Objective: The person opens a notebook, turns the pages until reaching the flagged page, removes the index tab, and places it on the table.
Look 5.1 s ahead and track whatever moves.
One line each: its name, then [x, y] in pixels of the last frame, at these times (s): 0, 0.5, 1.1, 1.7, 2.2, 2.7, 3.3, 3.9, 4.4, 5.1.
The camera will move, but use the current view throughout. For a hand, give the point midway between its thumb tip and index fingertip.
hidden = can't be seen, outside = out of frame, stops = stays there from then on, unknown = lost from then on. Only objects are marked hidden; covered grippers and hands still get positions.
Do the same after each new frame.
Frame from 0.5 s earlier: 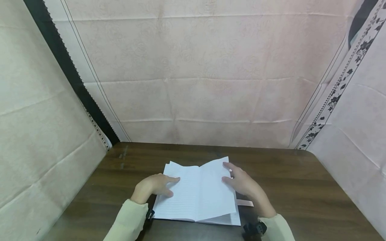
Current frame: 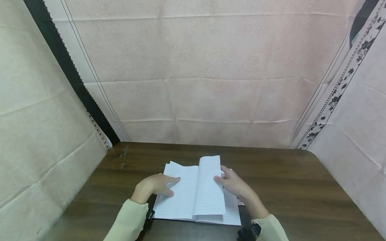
left hand: [175, 187] [175, 187] [176, 185] [176, 170] [178, 172] [176, 183] [175, 185] stops
right hand: [215, 172] [200, 179] [191, 190] [189, 197] [194, 194] [212, 187] [225, 185] [227, 185] [224, 188] [227, 174]

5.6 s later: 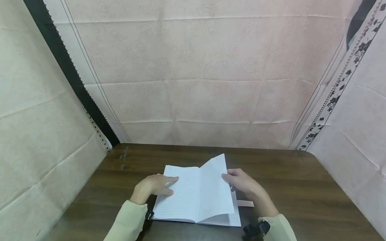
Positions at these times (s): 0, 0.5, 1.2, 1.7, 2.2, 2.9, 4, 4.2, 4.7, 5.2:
left hand: [174, 186] [174, 186] [171, 190] [176, 173] [177, 183] [173, 187] unknown
right hand: [219, 177] [206, 177] [191, 190] [190, 194] [191, 194] [205, 189] [226, 187] stops

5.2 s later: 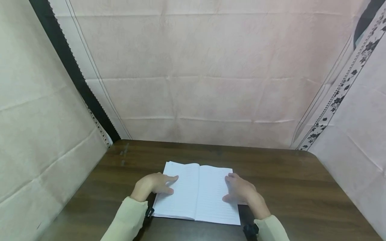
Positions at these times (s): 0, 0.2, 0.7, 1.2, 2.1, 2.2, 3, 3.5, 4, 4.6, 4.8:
left hand: [174, 184] [174, 185] [174, 185] [175, 186] [175, 185] [175, 185] [174, 186] [174, 186] [177, 184] [186, 176] [186, 174]
right hand: [224, 188] [224, 186] [222, 187] [226, 186] [232, 203] [233, 202] [227, 186] [220, 174] [208, 174] [196, 185] [191, 186]

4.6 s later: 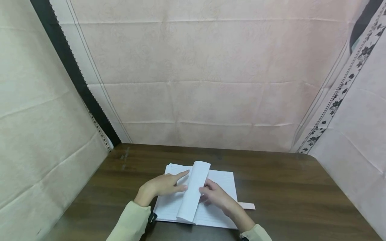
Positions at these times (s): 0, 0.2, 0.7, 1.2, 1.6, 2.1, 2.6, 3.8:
left hand: [187, 179] [187, 177] [187, 177] [180, 179] [176, 184] [174, 183] [176, 175] [198, 201]
right hand: [197, 188] [192, 189] [187, 201] [201, 197] [218, 197] [228, 199] [231, 205] [231, 207]

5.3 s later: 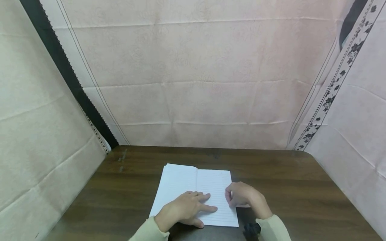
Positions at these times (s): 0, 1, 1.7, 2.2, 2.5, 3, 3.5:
pale pink index tab: [242, 206] [250, 196] [250, 195] [251, 194] stops
right hand: [230, 205] [246, 194] [246, 193] [246, 193] stops

